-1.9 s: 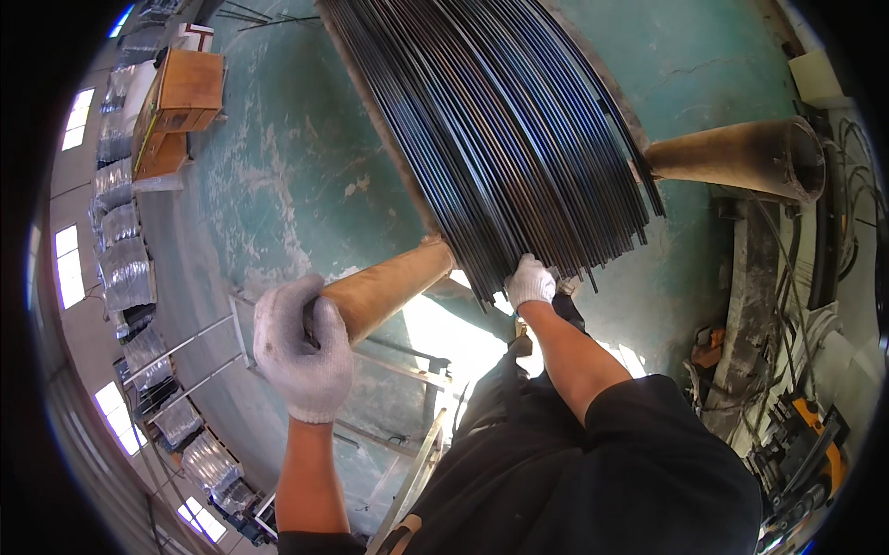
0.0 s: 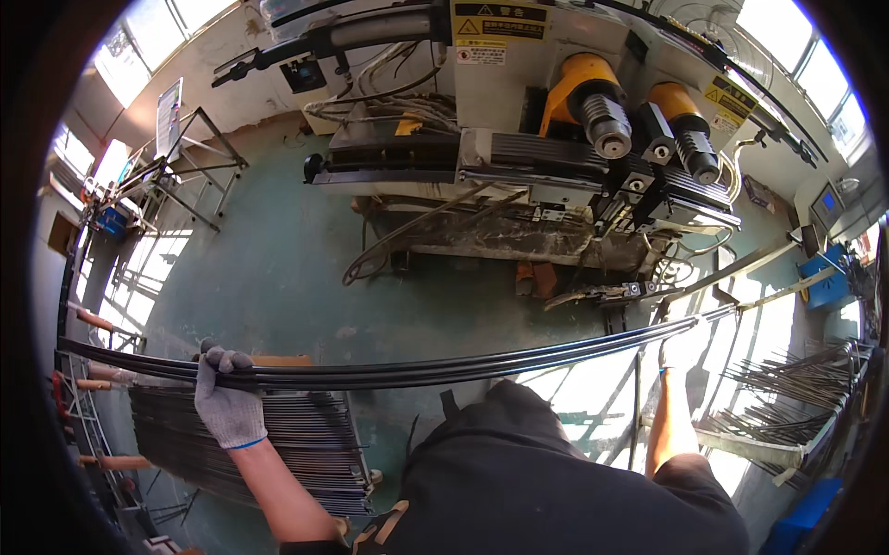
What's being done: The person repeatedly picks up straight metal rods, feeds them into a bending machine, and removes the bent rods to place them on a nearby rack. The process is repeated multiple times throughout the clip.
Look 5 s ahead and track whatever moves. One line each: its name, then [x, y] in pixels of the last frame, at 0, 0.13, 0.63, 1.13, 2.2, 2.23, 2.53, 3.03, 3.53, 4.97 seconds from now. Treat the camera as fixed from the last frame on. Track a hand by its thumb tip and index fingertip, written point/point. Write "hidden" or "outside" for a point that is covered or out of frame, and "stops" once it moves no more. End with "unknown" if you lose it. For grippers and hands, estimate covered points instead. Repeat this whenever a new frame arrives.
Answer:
bundle of dark metal rods: [410, 373] [431, 319] [495, 207] [538, 168] [544, 175] [545, 176] [543, 177] [544, 181] [538, 167] [418, 162]
left hand: [206, 353]/[211, 337] [244, 296]/[250, 276] [268, 195]/[276, 180] [329, 158]/[340, 155] [345, 137]/[361, 134] [340, 139]/[356, 135] [344, 152]/[356, 149] [349, 150]/[362, 147] [345, 148]/[360, 143] [234, 177]/[246, 173]
right hand: [675, 319]/[680, 316] [662, 304]/[658, 291] [684, 233]/[675, 229] [669, 186]/[668, 177] [649, 196]/[642, 189] [647, 194]/[639, 189] [648, 193]/[645, 189] [632, 199]/[630, 198] [656, 199]/[650, 191] [515, 305]/[512, 314]

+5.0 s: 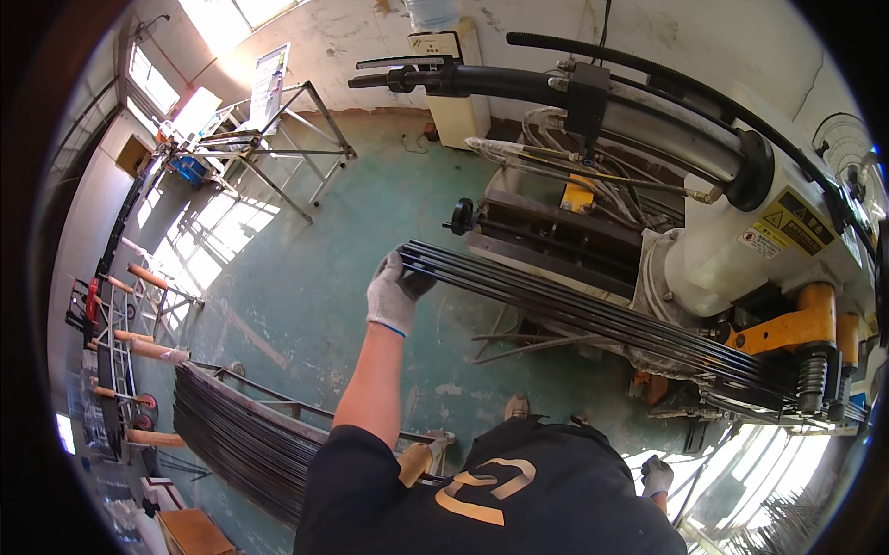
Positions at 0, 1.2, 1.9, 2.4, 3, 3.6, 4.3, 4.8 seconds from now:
bundle of dark metal rods: [653, 337] [681, 351] [688, 402] [691, 393] [755, 367] [784, 377] [813, 420] [815, 415]
left hand: [385, 252]/[402, 246] [403, 250]/[404, 234] [522, 334]/[540, 330] [584, 338]/[595, 337] [585, 324]/[599, 323] [616, 259]/[632, 234] unknown
right hand: [654, 454]/[648, 460] [650, 453]/[645, 463] [691, 448]/[689, 442] [709, 439]/[708, 436] [800, 414]/[795, 409] [821, 387]/[815, 381] [816, 372]/[811, 366] [818, 379]/[820, 365]

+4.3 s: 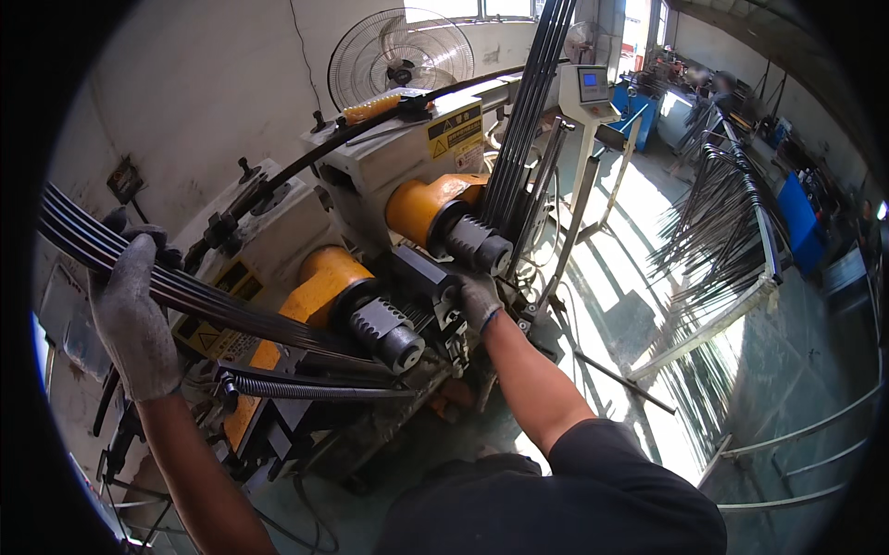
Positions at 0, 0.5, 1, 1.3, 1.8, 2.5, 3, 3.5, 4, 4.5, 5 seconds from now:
bundle of dark metal rods: [438, 340] [440, 329] [443, 326] [440, 326] [440, 326] [439, 321] [443, 314] [449, 314] [492, 339] [730, 392] [792, 305]
left hand: [140, 243]/[130, 225] [281, 166]/[268, 143] [284, 168]/[271, 143] [281, 170]/[268, 144] [279, 168]/[265, 144] [275, 228]/[276, 194] [274, 225]/[270, 195] [277, 228]/[265, 202] [230, 385]/[207, 331] outside [637, 448]/[633, 440]
right hand: [447, 268]/[439, 272] [450, 271]/[439, 262] [453, 281]/[438, 274] [448, 277]/[436, 273] [447, 275]/[436, 272] [451, 282]/[443, 284] [449, 284]/[440, 282] [444, 289]/[441, 281] [474, 296]/[466, 291] [718, 337]/[711, 345] [780, 269]/[784, 271]

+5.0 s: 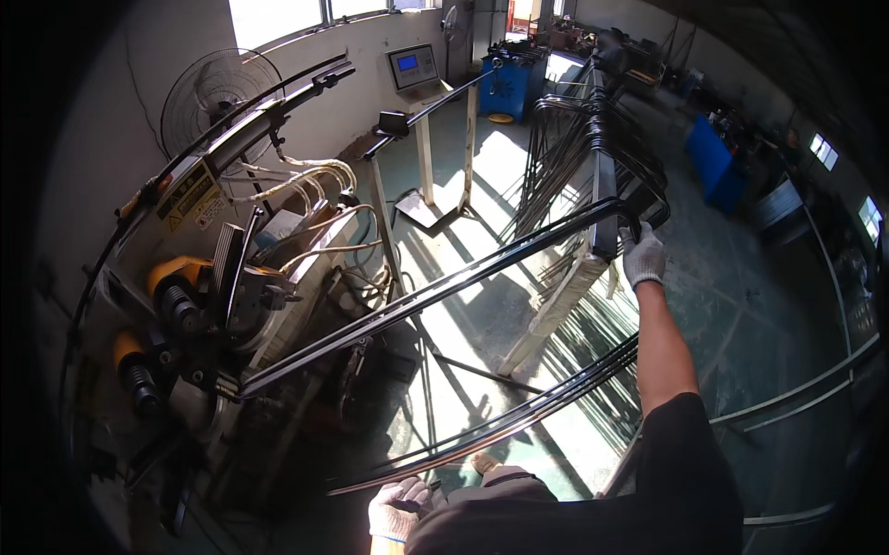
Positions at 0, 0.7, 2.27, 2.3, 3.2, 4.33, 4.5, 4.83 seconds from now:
left hand: [399, 488]/[401, 477] outside unknown
right hand: [625, 230]/[637, 230] [569, 251]/[567, 239] outside outside outside outside outside/[401, 551] [437, 554]/[432, 544]

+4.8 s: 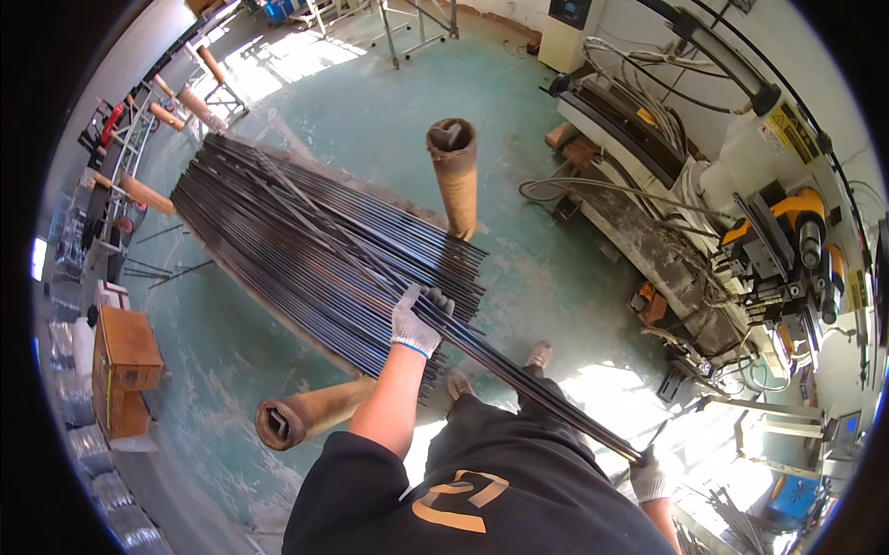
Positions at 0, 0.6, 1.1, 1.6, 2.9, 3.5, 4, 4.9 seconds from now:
bundle of dark metal rods: [438, 319] [670, 288] [750, 259] [760, 234] [770, 241] [744, 203] [691, 166] [719, 213]
left hand: [414, 286]/[427, 292] [606, 123]/[617, 125] [651, 61]/[661, 67] [671, 113]/[679, 120] [705, 133]/[711, 141] [692, 131]/[696, 136] [552, 31]/[559, 35] [549, 22]/[560, 29]
right hand: [635, 462]/[643, 458] [751, 423]/[753, 412] [779, 359]/[777, 356] [804, 304]/[802, 297] [802, 306]/[795, 298] [729, 323]/[721, 323] [672, 339]/[666, 341] [678, 295]/[673, 305]

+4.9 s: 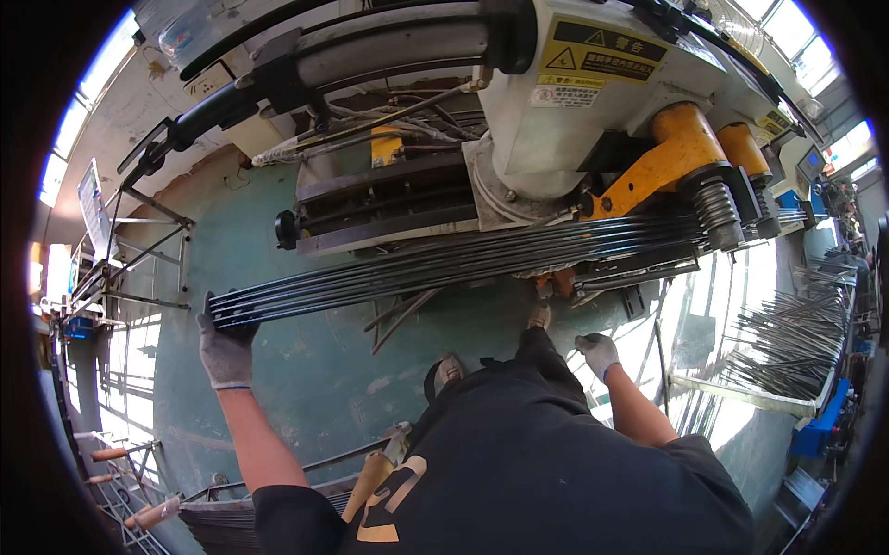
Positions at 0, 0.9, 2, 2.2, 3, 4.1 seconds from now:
bundle of dark metal rods: [556, 247] [589, 280] [669, 222] [682, 222] [740, 246] [742, 244]
left hand: [198, 317]/[211, 293] [411, 310]/[415, 297] [355, 268]/[383, 234] [325, 240]/[381, 200] [838, 117]/[805, 76] [822, 140]/[811, 108]
right hand: [579, 340]/[581, 345] [632, 303]/[633, 307] [742, 226]/[727, 217] [733, 213]/[721, 208] [719, 201]/[711, 199] [729, 202]/[721, 196]

